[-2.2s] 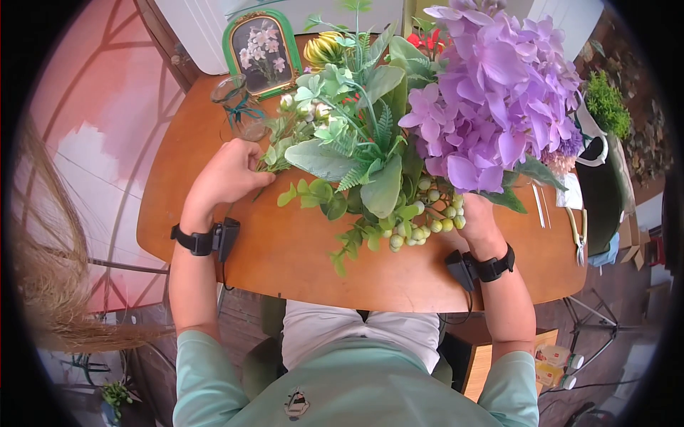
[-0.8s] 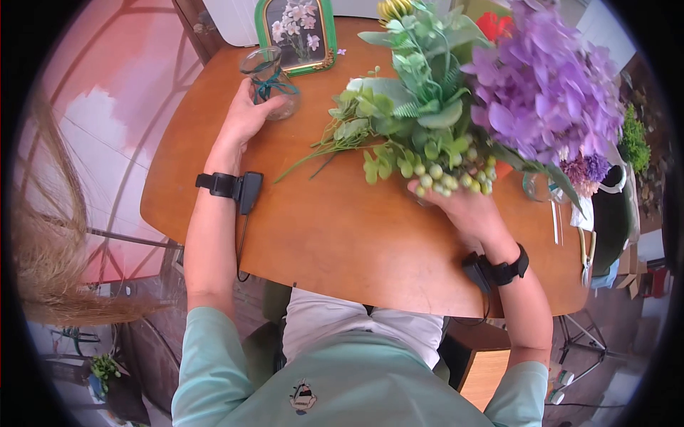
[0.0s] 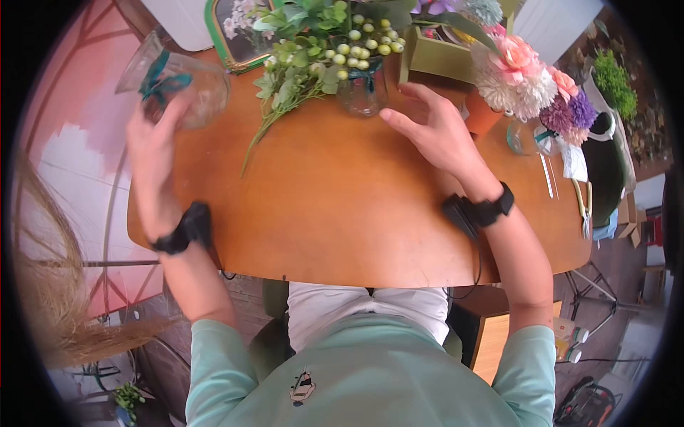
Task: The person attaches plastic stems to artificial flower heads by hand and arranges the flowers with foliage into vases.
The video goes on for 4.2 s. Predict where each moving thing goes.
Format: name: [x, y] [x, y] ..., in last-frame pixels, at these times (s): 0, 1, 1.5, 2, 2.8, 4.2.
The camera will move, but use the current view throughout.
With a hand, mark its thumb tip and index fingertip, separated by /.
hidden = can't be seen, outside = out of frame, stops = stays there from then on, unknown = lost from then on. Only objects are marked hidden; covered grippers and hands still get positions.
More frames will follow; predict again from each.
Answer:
clear glass vase with teal ribbon bow: [176, 85] [425, 169] stops
red rose with dark leafy stem: outside outside outside outside [301, 95] [153, 58]
bright pink flower on a stem: hidden hidden [296, 91] [296, 91] [305, 94] [138, 56]
green sprig with small white blossoms: [280, 96] [289, 82] [269, 67] [264, 72] [291, 67] [291, 67]
left hand: [191, 98]/[180, 83] [280, 114]/[264, 98] [264, 100]/[259, 110] [243, 97]/[224, 86] [277, 126]/[271, 131] [134, 68]/[155, 55]
right hand: [384, 115]/[404, 85] [408, 213]/[402, 151] stops

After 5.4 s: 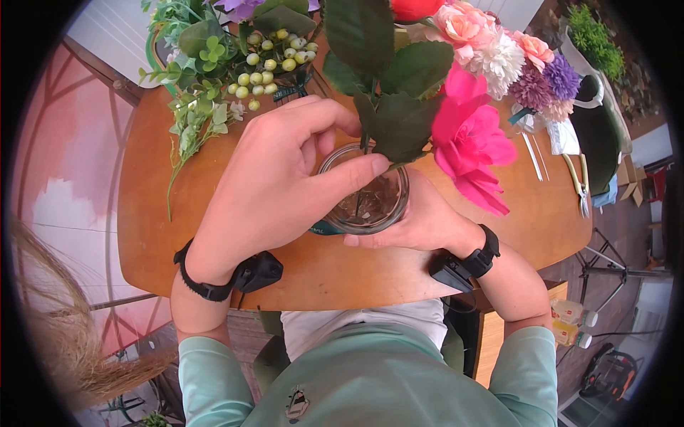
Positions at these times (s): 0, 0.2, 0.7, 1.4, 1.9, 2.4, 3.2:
red rose with dark leafy stem: [383, 69] [358, 64] [294, 62] [287, 61] [333, 69] stops
bright pink flower on a stem: [466, 141] [459, 107] [281, 256] [470, 91] [457, 152] stops
green sprig with small white blossoms: [196, 126] [196, 126] [196, 126] [196, 126] [197, 121] [197, 119] [100, 104]
left hand: [364, 165]/[351, 142] [360, 154]/[350, 130] [337, 139]/[313, 153] [315, 123]/[296, 131] [191, 142]/[189, 137] [195, 156]/[181, 133] [186, 158]/[164, 90]
right hand: [350, 247]/[342, 180] [350, 246]/[340, 173] [373, 220]/[365, 144] [395, 158]/[408, 156] [386, 207]/[386, 112] [382, 240]/[368, 149] [393, 201]/[378, 153]

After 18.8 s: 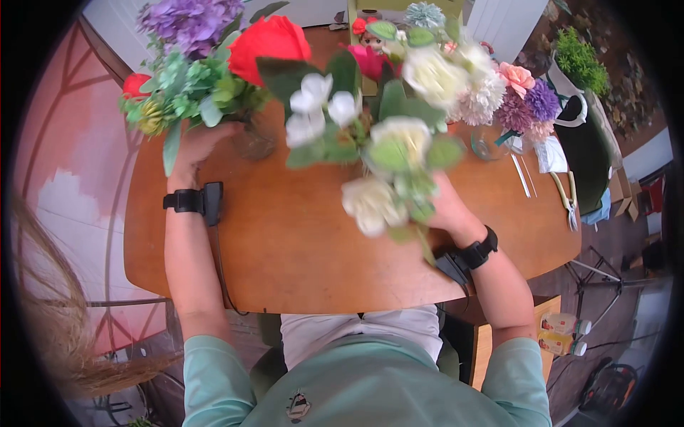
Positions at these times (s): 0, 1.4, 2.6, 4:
glass vase with purple hydrangea bouquet: [214, 85] [193, 115] [169, 128] [169, 120]
bright pink flower on a stem: hidden [337, 29] [329, 29] [351, 43]
orange vase with pink and white flowers: [476, 94] [476, 94] [476, 94] [449, 102]
left hand: [236, 125]/[233, 106] [226, 143]/[217, 114] [203, 158]/[203, 124] [292, 181]/[278, 123]

